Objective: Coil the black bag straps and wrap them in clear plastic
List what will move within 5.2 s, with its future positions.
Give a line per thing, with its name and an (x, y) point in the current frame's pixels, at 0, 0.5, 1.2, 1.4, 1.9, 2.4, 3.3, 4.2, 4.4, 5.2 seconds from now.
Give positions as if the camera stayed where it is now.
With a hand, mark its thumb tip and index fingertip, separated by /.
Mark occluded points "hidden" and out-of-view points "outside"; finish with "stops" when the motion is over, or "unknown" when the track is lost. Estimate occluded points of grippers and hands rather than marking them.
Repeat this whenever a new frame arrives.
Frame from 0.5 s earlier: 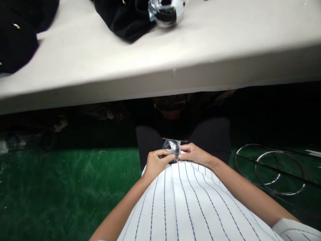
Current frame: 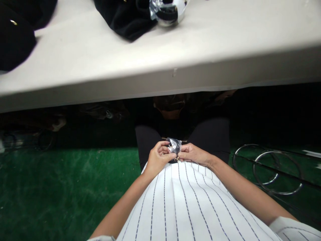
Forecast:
coiled black strap in clear plastic: (174, 147) (175, 147) (176, 151) (176, 151) (176, 149) (174, 147) (173, 140) (167, 145) (170, 146) (174, 153)
white plastic tie strip: hidden hidden (198, 162) (198, 162) (197, 157) (193, 154) (189, 150) (171, 148) (172, 149) (176, 148)
left hand: (176, 156)/(169, 144) (179, 156)/(171, 142) (172, 150)/(169, 145) (175, 149)/(172, 144) (175, 148)/(168, 142) (174, 157)/(172, 152) (177, 149)/(175, 142) (172, 151)/(168, 147) unknown
right hand: (177, 155)/(176, 158) (178, 154)/(178, 161) (181, 153)/(177, 159) (183, 153)/(179, 158) (183, 149)/(185, 154) (182, 146)/(183, 151) (179, 136)/(186, 145) (176, 156)/(176, 154) (177, 156)/(175, 154) (177, 150)/(176, 151)

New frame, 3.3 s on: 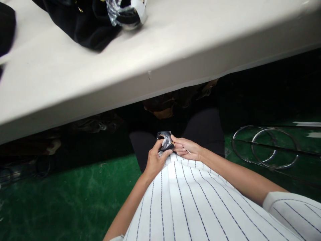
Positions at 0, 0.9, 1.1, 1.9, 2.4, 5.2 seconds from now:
coiled black strap in clear plastic: (165, 141) (160, 148) (162, 149) (167, 155) (167, 157) (159, 152)
white plastic tie strip: (183, 149) (164, 150) (164, 151) (169, 150) (166, 150) (157, 153)
left hand: (171, 150)/(168, 143) (167, 152)/(162, 150) unknown
right hand: (171, 136)/(178, 144) (170, 157)/(170, 156) (170, 158)/(169, 155) (169, 151)/(169, 152) (168, 153)/(173, 155) (163, 149)/(168, 154)

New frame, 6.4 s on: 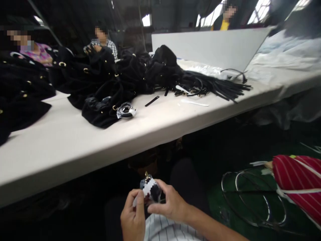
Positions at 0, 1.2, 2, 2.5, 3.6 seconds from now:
coiled black strap in clear plastic: (151, 190) (129, 177) (145, 183) (145, 194) (147, 158)
white plastic tie strip: (148, 187) (121, 178) (132, 179) (132, 189) (132, 153)
left hand: (142, 188)/(143, 192) (119, 180)/(123, 174) (138, 177)/(144, 187) (138, 187)/(143, 194) (141, 153)/(143, 152)
right hand: (148, 205)/(148, 182) (147, 171)/(140, 170) (146, 180)/(146, 182) (142, 195)/(144, 204) (150, 158)/(149, 144)

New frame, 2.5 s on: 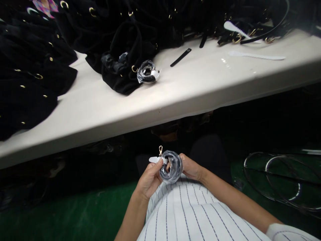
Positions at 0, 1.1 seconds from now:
coiled black strap in clear plastic: (171, 167) (173, 134)
white plastic tie strip: (157, 160) (156, 128)
left hand: (163, 160)/(168, 166) (168, 130)/(168, 127)
right hand: (168, 168)/(169, 174) (178, 136)/(175, 119)

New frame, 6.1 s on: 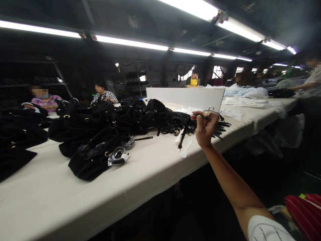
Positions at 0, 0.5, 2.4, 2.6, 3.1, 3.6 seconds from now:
black strap with gold clasps: (187, 127) (158, 235) (160, 240) (156, 237) outside outside
right hand: (199, 117)/(204, 116) outside (156, 230)/outside (149, 237)/outside outside outside

